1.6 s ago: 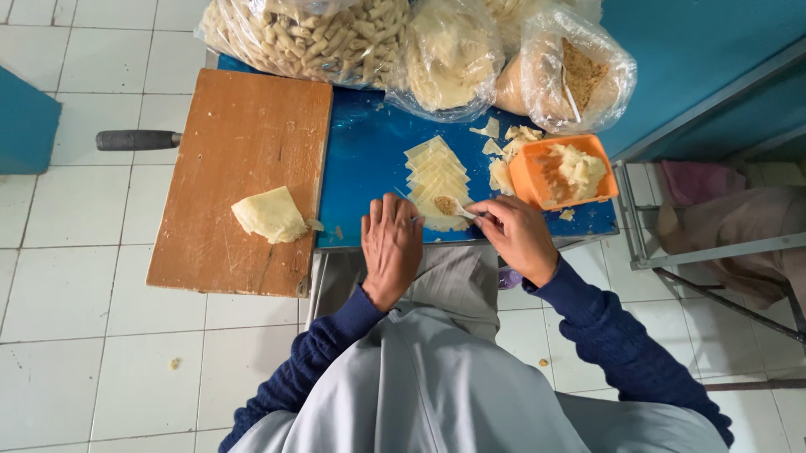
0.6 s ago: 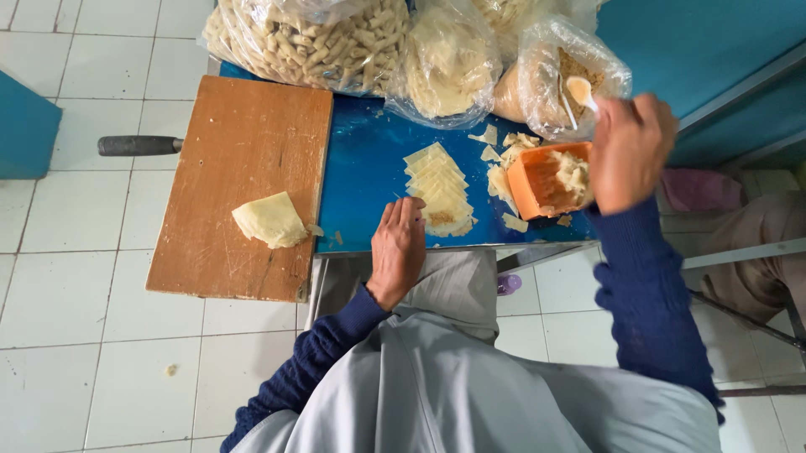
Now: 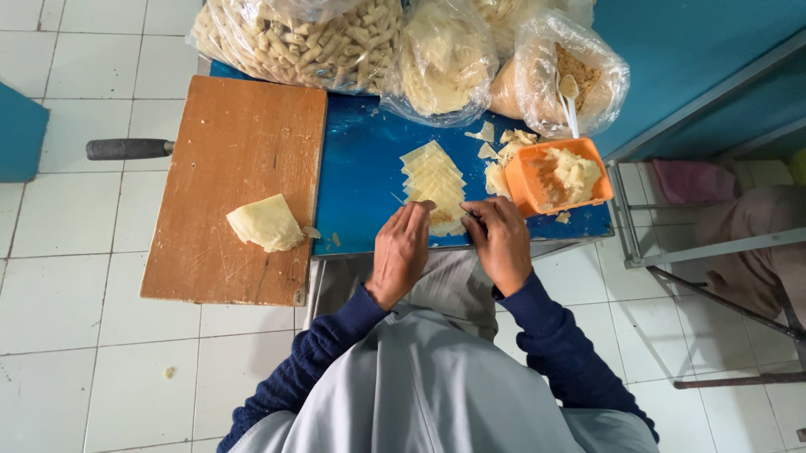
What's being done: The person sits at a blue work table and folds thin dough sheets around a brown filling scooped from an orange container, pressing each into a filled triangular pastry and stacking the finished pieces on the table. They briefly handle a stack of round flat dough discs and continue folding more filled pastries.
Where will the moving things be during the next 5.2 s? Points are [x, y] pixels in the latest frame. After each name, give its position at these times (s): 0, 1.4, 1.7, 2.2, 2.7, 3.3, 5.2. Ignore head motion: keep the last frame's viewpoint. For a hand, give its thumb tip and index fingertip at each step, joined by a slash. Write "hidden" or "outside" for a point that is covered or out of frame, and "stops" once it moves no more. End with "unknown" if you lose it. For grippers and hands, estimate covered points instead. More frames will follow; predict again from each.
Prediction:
left hand: [423, 222]/[431, 206] [431, 210]/[431, 209] [432, 210]/[433, 208] [431, 213]/[431, 211] [434, 217]/[435, 208] [437, 218]/[434, 208] [447, 245]/[446, 215]
right hand: [466, 217]/[467, 205] [450, 204]/[450, 198] [450, 215]/[445, 205] stops

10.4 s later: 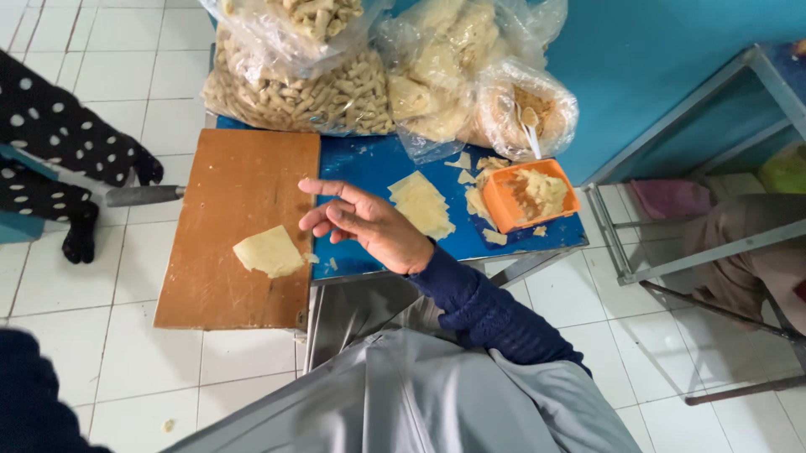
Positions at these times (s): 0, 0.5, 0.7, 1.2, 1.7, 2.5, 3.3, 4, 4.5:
stack of round dough discs: hidden hidden [216, 255] [386, 207] [385, 200] [349, 213] [424, 190] [639, 116] [595, 117]
stack of round dough discs: hidden hidden hidden [410, 179] [423, 157] [496, 88] hidden hidden outside
right hand: [333, 211]/[307, 187] [310, 284]/[286, 249] [311, 328]/[285, 267] [427, 205]/[417, 177] [436, 191]/[431, 181] [514, 128]/[514, 104] [454, 201]/[442, 181] [658, 118]/[654, 102] [615, 116]/[609, 104]

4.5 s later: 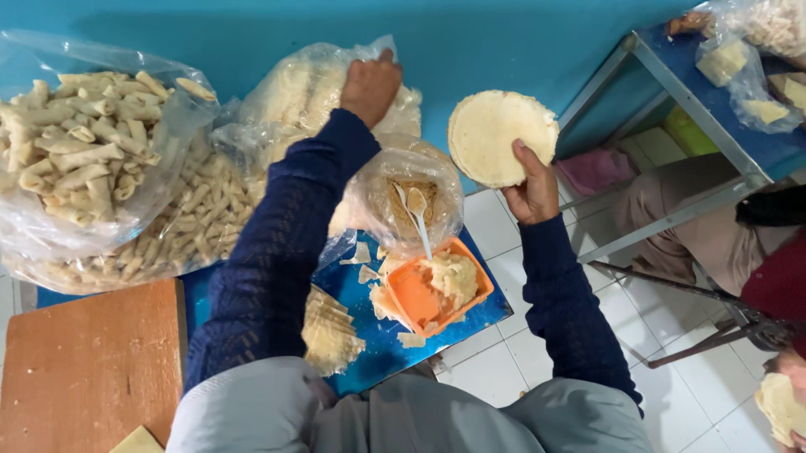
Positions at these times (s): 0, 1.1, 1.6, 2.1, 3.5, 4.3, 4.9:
white plastic spoon: [421, 219] [421, 219] hidden hidden [447, 180] [456, 197] [369, 309]
stack of round dough discs: [502, 138] [338, 86] [310, 84] [305, 144] [293, 169] stops
left hand: [391, 69]/[397, 66] [324, 145]/[287, 91] [348, 218]/[335, 210] [345, 271]/[312, 261] [337, 330]/[317, 328] [332, 332]/[324, 332] [329, 330]/[325, 332]
right hand: [519, 143]/[511, 127] [347, 57]/[335, 43] [313, 54]/[313, 33] [334, 123]/[337, 84] [463, 185]/[463, 165] [479, 209]/[469, 194] [400, 304]/[386, 298]

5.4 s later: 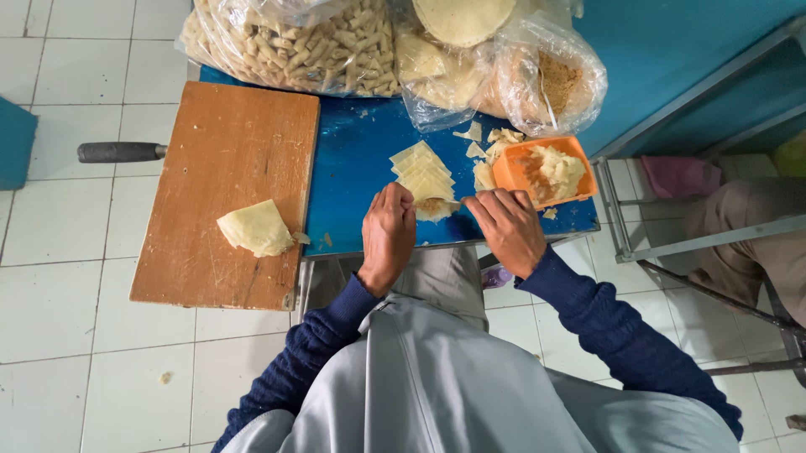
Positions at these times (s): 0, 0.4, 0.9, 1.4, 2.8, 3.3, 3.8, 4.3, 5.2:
white plastic spoon: [446, 204] [557, 123] [561, 100] stops
thin cut dough wrapper: [431, 203] [431, 203] [435, 199] [434, 201] [430, 195] [426, 196] [427, 189] [421, 179] hidden
left hand: [410, 205]/[406, 202] [421, 209]/[415, 197] [418, 212]/[419, 196] [418, 208]/[420, 197] [420, 198]/[419, 196] [424, 197]/[421, 192] [424, 195]/[421, 186] [415, 193]/[412, 176] [418, 195]/[410, 187]
right hand: [481, 212]/[468, 197] [577, 147]/[569, 134] [467, 211]/[463, 200] [445, 217]/[449, 194] [435, 198]/[432, 192] [434, 197]/[435, 189] [437, 194]/[438, 186] [453, 198]/[434, 175] outside

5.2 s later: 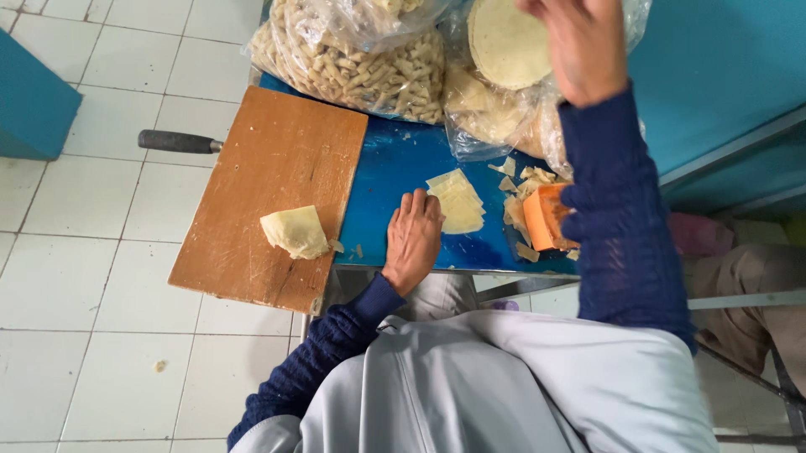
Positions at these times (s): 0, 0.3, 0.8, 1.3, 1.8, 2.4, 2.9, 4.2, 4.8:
white plastic spoon: [595, 147] [595, 147] [603, 148] [601, 156] [477, 206] [469, 213] [469, 212] [591, 135] [591, 143]
left hand: [441, 217]/[434, 209] [437, 218]/[435, 214] [426, 225]/[429, 212] stops
right hand: outside [608, 138]/[609, 141] [615, 166]/[613, 156] [615, 174]/[612, 165] [509, 224]/[497, 214] [491, 215]/[486, 212] [494, 210]/[487, 208] [599, 153]/[597, 137] [473, 224]/[480, 222]

